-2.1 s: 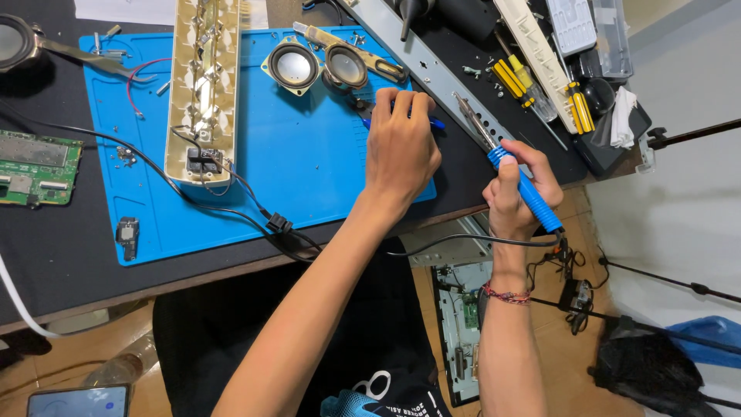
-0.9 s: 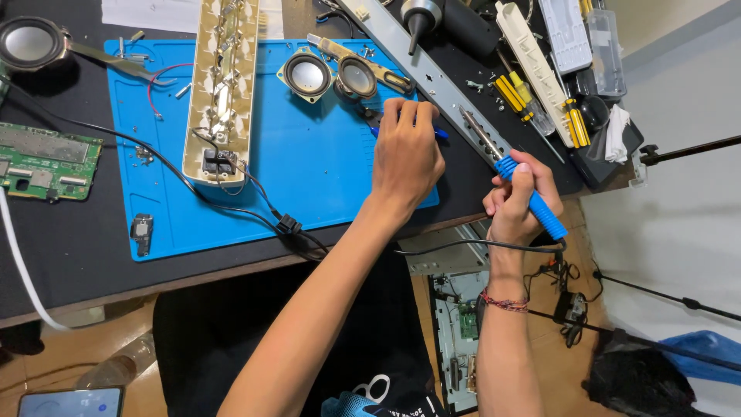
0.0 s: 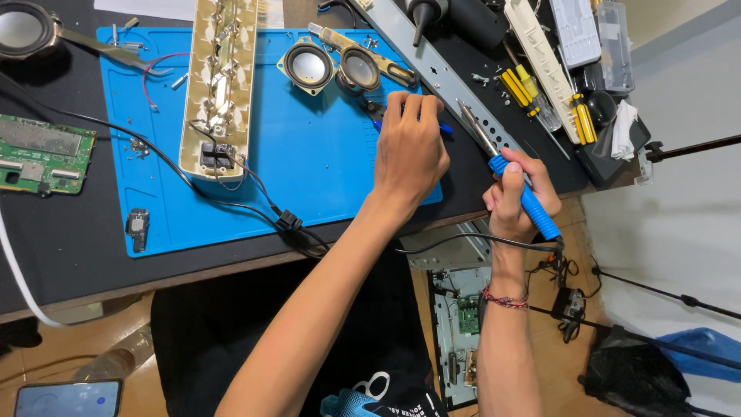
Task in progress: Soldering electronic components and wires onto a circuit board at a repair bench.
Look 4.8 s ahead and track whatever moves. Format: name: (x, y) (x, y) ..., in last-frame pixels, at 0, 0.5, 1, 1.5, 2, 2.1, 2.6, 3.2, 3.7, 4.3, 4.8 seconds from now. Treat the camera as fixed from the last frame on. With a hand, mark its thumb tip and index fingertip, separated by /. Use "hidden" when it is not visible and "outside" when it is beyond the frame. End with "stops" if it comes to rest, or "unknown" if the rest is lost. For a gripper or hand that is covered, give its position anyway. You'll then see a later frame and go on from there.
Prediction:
blue-handled soldering iron: (502, 167) (511, 164) (519, 162) (472, 169) (371, 142) (359, 138) (331, 125) (335, 136) (362, 132) (345, 127) (342, 109)
left hand: (420, 134)/(437, 113) (420, 133)/(437, 114) (424, 128)/(444, 110) (250, 104)/(276, 58) (69, 125)/(103, 106) (132, 156)/(167, 144) (314, 230)/(321, 225) (220, 193)/(231, 181) (138, 143)/(146, 116) (120, 118)/(141, 108) (121, 90)/(132, 72)
right hand: (512, 161)/(504, 151) (524, 161)/(517, 149) (540, 162)/(529, 146) (497, 164)/(477, 147) (396, 130)/(376, 117) (384, 123)/(363, 109) (352, 115)/(334, 97) (354, 122)/(334, 112) (380, 115)/(362, 106) (357, 110)/(339, 122) (353, 85)/(341, 106)

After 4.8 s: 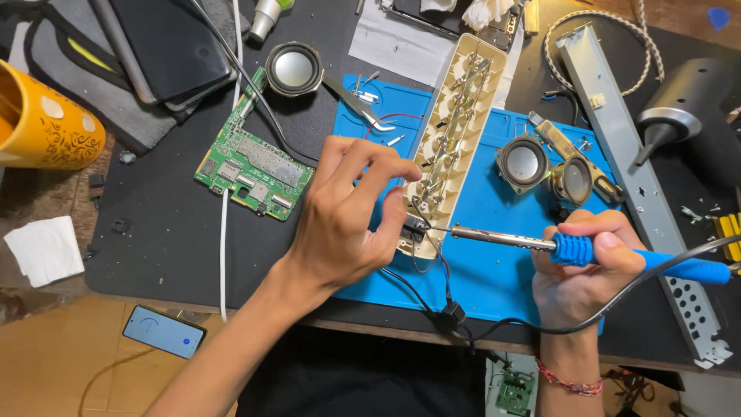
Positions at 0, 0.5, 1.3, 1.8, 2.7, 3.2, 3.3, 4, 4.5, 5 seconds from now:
blue-handled soldering iron: (572, 249) (574, 239) (574, 226) (574, 228) (563, 228) (559, 226) (558, 226) (560, 228) (564, 234) (565, 233)
left hand: (390, 187)/(410, 178) (396, 190)/(405, 171) (391, 183)/(399, 180) (390, 183)/(394, 182) (393, 183)/(397, 186) (392, 183)/(395, 186) stops
right hand: (601, 235)/(570, 244) (607, 221)/(569, 233) (606, 201)/(569, 219) (606, 208)/(575, 220) (588, 208)/(562, 220) (586, 208)/(558, 217) (586, 207)/(558, 218) (586, 209)/(559, 218) (592, 219)/(568, 216) (599, 218)/(564, 213)

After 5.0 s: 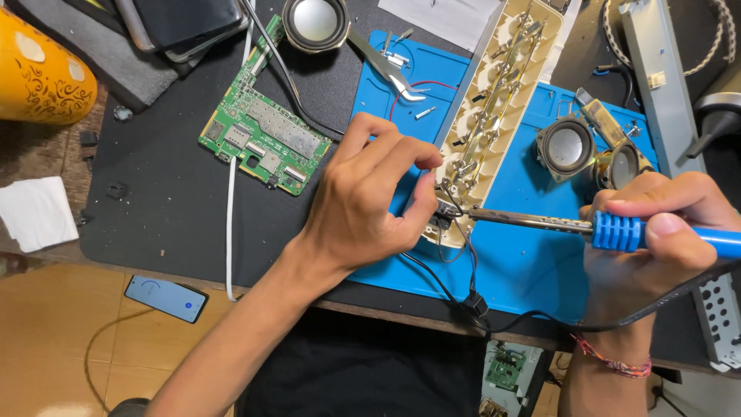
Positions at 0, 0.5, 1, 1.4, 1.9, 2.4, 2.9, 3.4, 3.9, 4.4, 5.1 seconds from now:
blue-handled soldering iron: (616, 232) (618, 232) (617, 233) (616, 233) (622, 242) (628, 248) (621, 241) (620, 233) stops
right hand: (663, 219)/(616, 208) (665, 220)/(620, 209) (663, 223)/(619, 212) (660, 223)/(617, 208) (670, 235)/(630, 220) (678, 243)/(629, 226) (666, 233)/(626, 221) (670, 220)/(630, 213) (669, 220)/(628, 210) (670, 220)/(636, 214) (665, 226)/(633, 216)

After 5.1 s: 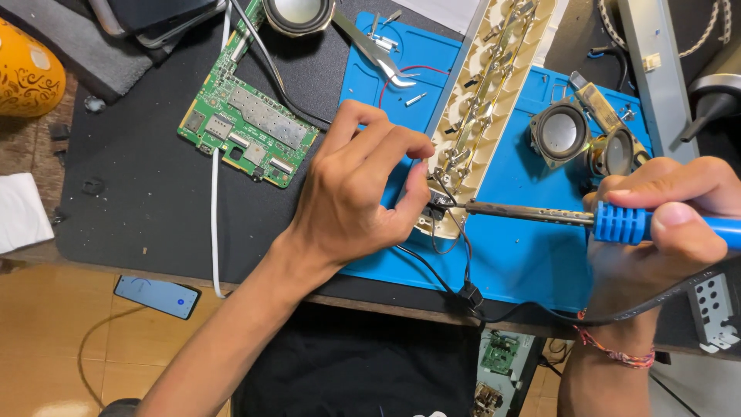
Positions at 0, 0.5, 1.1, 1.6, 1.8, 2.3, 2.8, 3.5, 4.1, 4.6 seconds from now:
blue-handled soldering iron: (619, 224) (621, 224) outside outside outside outside outside outside outside outside
left hand: (415, 157)/(422, 157) (419, 156)/(422, 155) (439, 246)/(459, 258) outside outside (498, 378)/(539, 393) (471, 349)/(519, 367) (548, 379)/(611, 415) (654, 272)/(710, 256) (665, 250)/(727, 227)
right hand: (663, 213)/(629, 203) (667, 209)/(627, 202) outside outside outside outside outside outside outside outside

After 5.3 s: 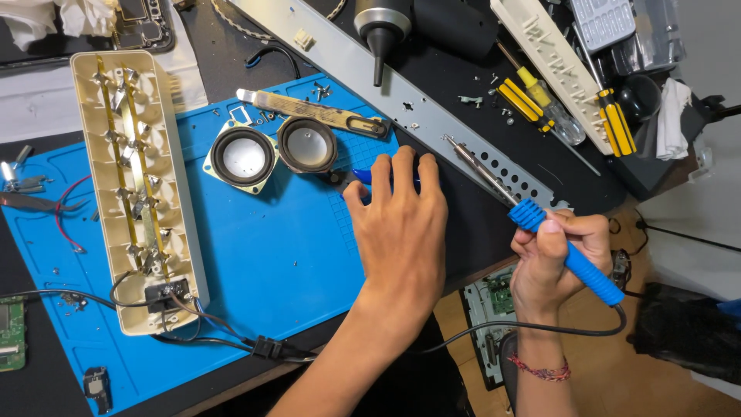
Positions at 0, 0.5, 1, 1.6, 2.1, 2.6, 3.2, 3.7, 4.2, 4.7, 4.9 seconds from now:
blue-handled soldering iron: (528, 215) (527, 216) (526, 217) (530, 222) (534, 216) (543, 215) (540, 213) (545, 223) (533, 223) (526, 223) (525, 224)
left hand: (407, 202)/(424, 174) (407, 206)/(423, 176) (408, 196)/(425, 179) (405, 207)/(424, 177) (406, 201)/(423, 181) (409, 185)/(425, 188) (404, 180)/(423, 184) (407, 180)/(425, 185) (413, 181)/(427, 184) (406, 186)/(425, 182) (405, 186)/(424, 182)
right hand: (550, 218)/(556, 231) (550, 220)/(552, 230) (549, 222)/(551, 232) (552, 227)/(556, 233) (559, 216)/(564, 227) (564, 219)/(571, 228) (562, 216)/(569, 224) (563, 231)/(567, 220) (544, 232)/(558, 219) (531, 236)/(546, 232) (531, 237)/(546, 233)

